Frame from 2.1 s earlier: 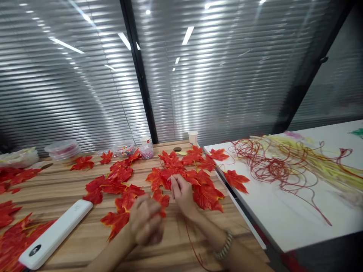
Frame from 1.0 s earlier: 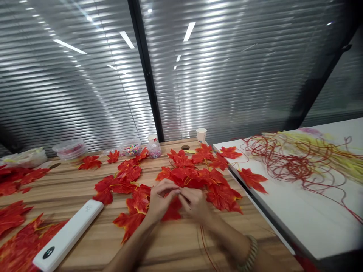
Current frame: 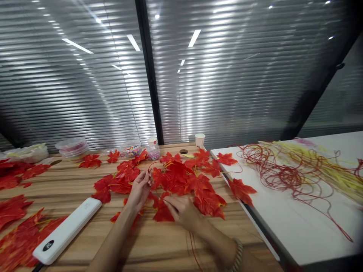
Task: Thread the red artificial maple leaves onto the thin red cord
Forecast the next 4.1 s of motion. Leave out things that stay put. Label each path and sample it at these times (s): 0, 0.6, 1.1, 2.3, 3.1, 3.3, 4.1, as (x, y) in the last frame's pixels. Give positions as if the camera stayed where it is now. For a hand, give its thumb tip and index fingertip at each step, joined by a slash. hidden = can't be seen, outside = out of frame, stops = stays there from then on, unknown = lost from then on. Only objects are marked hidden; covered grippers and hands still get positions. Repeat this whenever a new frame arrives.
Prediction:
thin red cord: (191, 239) (193, 236) (194, 234) (185, 231) (178, 230) (180, 230) (180, 237)
bunch of red maple leaves: (179, 179) (170, 176) (160, 173) (189, 194) (174, 180) (176, 174) (176, 183)
left hand: (151, 174)/(151, 172) (138, 169)/(143, 172) (138, 168)/(142, 169) (169, 186)/(168, 189) (149, 170)/(155, 166) (165, 184)/(170, 177) (145, 170)/(149, 171)
right hand: (168, 204)/(162, 203) (170, 198)/(166, 201) (172, 194)/(167, 192) unknown

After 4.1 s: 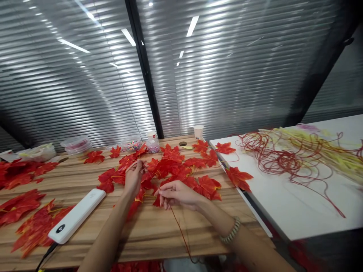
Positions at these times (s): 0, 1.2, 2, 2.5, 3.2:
thin red cord: (175, 218) (179, 213) (207, 195) (191, 214) (182, 215)
bunch of red maple leaves: (172, 171) (162, 169) (169, 174) (165, 169) (169, 169)
left hand: (142, 160)/(147, 162) (164, 173)/(169, 172) (143, 161)/(144, 158) (148, 162)/(151, 159) (136, 164)/(136, 164)
right hand: (160, 193)/(158, 198) (169, 176)/(168, 183) (206, 148)/(204, 153) (171, 173)/(167, 176) (164, 185)/(164, 185)

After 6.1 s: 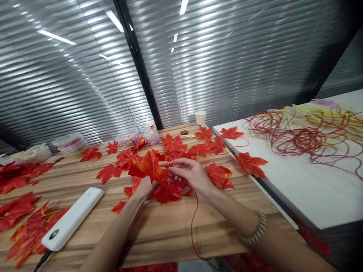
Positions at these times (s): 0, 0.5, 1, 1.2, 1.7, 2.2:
red maple leaf sprig: (149, 168) (140, 181) (160, 192) stops
left hand: (169, 172)/(172, 169) (161, 170)/(160, 168) (165, 167)/(164, 161) (167, 170)/(163, 163) (169, 171)/(166, 166) (168, 171)/(166, 165)

